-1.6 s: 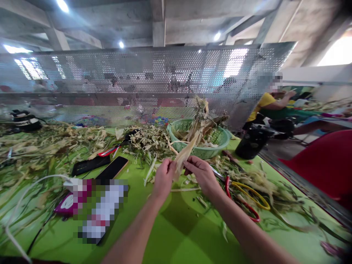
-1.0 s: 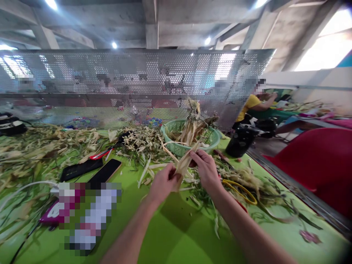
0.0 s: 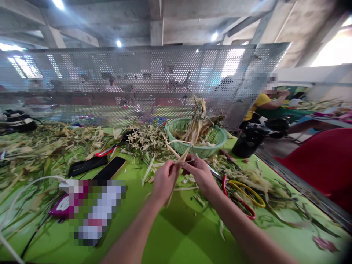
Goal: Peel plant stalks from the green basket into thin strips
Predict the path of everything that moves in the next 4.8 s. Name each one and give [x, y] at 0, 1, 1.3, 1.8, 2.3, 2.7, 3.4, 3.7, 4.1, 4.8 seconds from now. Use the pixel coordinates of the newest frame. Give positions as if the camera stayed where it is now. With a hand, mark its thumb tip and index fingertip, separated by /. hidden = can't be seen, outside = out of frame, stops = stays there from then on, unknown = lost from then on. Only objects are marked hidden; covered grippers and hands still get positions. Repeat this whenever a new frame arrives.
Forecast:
pale dried corn husk: [177, 170] [184, 167] [188, 166] [177, 167] [176, 168] [174, 171] [167, 166] [169, 164] [167, 166] [166, 165]
left hand: [179, 164]/[178, 172] [182, 166]/[182, 173] [188, 172]/[185, 175] [183, 167]/[180, 171] [178, 161]/[179, 169] [178, 162]/[177, 168] [167, 156]/[168, 163] [168, 157]/[169, 164] [163, 156]/[166, 162] [161, 154]/[161, 161]
right hand: [180, 161]/[181, 162] [193, 152]/[193, 156] [198, 151]/[197, 154] [204, 145]/[200, 155] [181, 161]/[182, 166] [183, 160]/[183, 162] [169, 171]/[173, 175] [168, 175]/[174, 177] [170, 171]/[172, 177] [170, 170]/[173, 175]

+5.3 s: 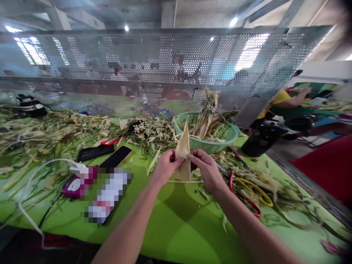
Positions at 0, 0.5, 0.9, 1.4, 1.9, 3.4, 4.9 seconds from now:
pale dried corn husk: [184, 153] [187, 153] [188, 154] [188, 154] [189, 155] [185, 150] [156, 142]
left hand: [187, 158]/[183, 157] [183, 158]/[182, 160] [183, 159]/[183, 161] [184, 160]/[184, 162] [185, 159]/[185, 162] [185, 157]/[183, 155] [169, 144]/[167, 148]
right hand: [188, 155]/[189, 159] [187, 156]/[190, 159] [185, 159]/[186, 160] [186, 160]/[185, 160] [188, 161]/[188, 162] [186, 156]/[184, 157] [200, 149]/[201, 153]

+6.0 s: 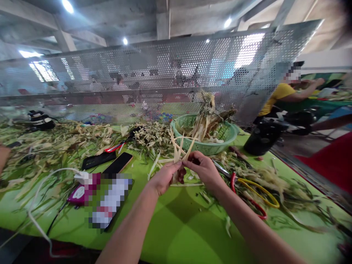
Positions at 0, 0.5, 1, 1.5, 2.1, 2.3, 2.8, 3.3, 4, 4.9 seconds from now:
pale dried corn husk: [177, 158] [164, 148] [162, 150] [174, 157] [175, 155] [178, 156] [181, 163] [178, 162] [164, 147] [175, 154]
narrow dried corn husk strip: [187, 154] [187, 154] [184, 153] [183, 154] [186, 152] [191, 151] [195, 165] [198, 168] [175, 148] [186, 152]
left hand: [184, 161]/[186, 167] [171, 152]/[175, 160] [173, 154]/[174, 156] [186, 165]/[184, 164] [187, 165]/[184, 164] [189, 169]/[184, 167] [192, 178]/[186, 174] [183, 179]/[179, 174] [173, 156]/[170, 156] [183, 161]/[180, 163]
right hand: [183, 161]/[185, 161] [197, 148]/[192, 151] [186, 159]/[188, 159] [184, 160]/[188, 161] [185, 159]/[190, 162] [189, 156]/[192, 157] [203, 149]/[208, 150] [218, 143]/[222, 143] [199, 149]/[199, 152] [183, 160]/[185, 163]

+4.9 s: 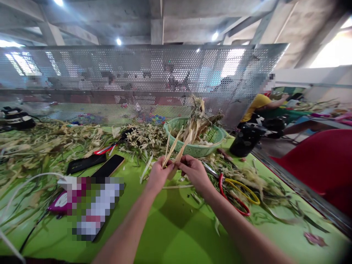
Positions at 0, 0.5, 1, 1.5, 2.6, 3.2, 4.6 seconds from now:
pale dried corn husk: [168, 156] [170, 156] [176, 156] [179, 158] [170, 157] [164, 151] [165, 151]
narrow dried corn husk strip: [180, 154] [178, 154] [182, 162] [184, 167] [178, 149] [176, 149] [174, 150]

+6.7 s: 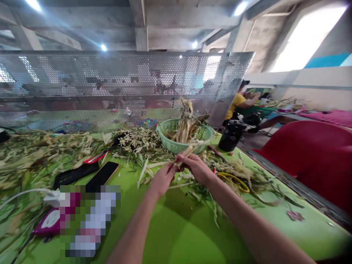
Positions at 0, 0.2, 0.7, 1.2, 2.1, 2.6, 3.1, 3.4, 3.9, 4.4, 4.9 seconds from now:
pale dried corn husk: [183, 158] [181, 159] [182, 157] [184, 157] [188, 158] [159, 165] [178, 162] [194, 172] [176, 161] [179, 166] [173, 164]
left hand: [177, 165]/[179, 171] [174, 163]/[178, 167] [150, 155]/[154, 163] [179, 168]/[176, 157] [164, 157]/[173, 163] [162, 158]/[164, 163] [180, 168]/[180, 182] [192, 180]/[193, 194] [172, 162]/[179, 179] [184, 173]/[184, 186] [170, 160]/[170, 172]
right hand: [180, 156]/[176, 161] [179, 155]/[177, 161] [190, 146]/[186, 152] [184, 151]/[181, 155] [182, 158]/[177, 154] [173, 162]/[170, 156] [172, 162]/[171, 166] [192, 145]/[194, 154] [179, 157]/[177, 161] [174, 159]/[180, 171] [172, 163]/[175, 174]

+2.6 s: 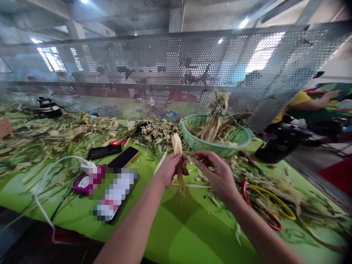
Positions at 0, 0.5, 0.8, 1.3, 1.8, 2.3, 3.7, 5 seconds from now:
pale dried corn husk: [179, 160] [201, 162] [220, 176] [200, 160] [201, 166] [196, 162] [221, 158] [193, 163]
left hand: [184, 153]/[185, 159] [203, 168]/[201, 183] [217, 185]/[215, 200] [196, 160]/[200, 179] [207, 175]/[204, 188] [193, 157]/[191, 170] [200, 161]/[202, 176] [188, 156]/[186, 168]
right hand: [197, 161]/[194, 153] [195, 160]/[192, 164] [223, 146]/[222, 157] [205, 156]/[201, 159] [198, 157]/[202, 171] [194, 161]/[195, 173] [217, 150]/[221, 166] [193, 165]/[193, 170]

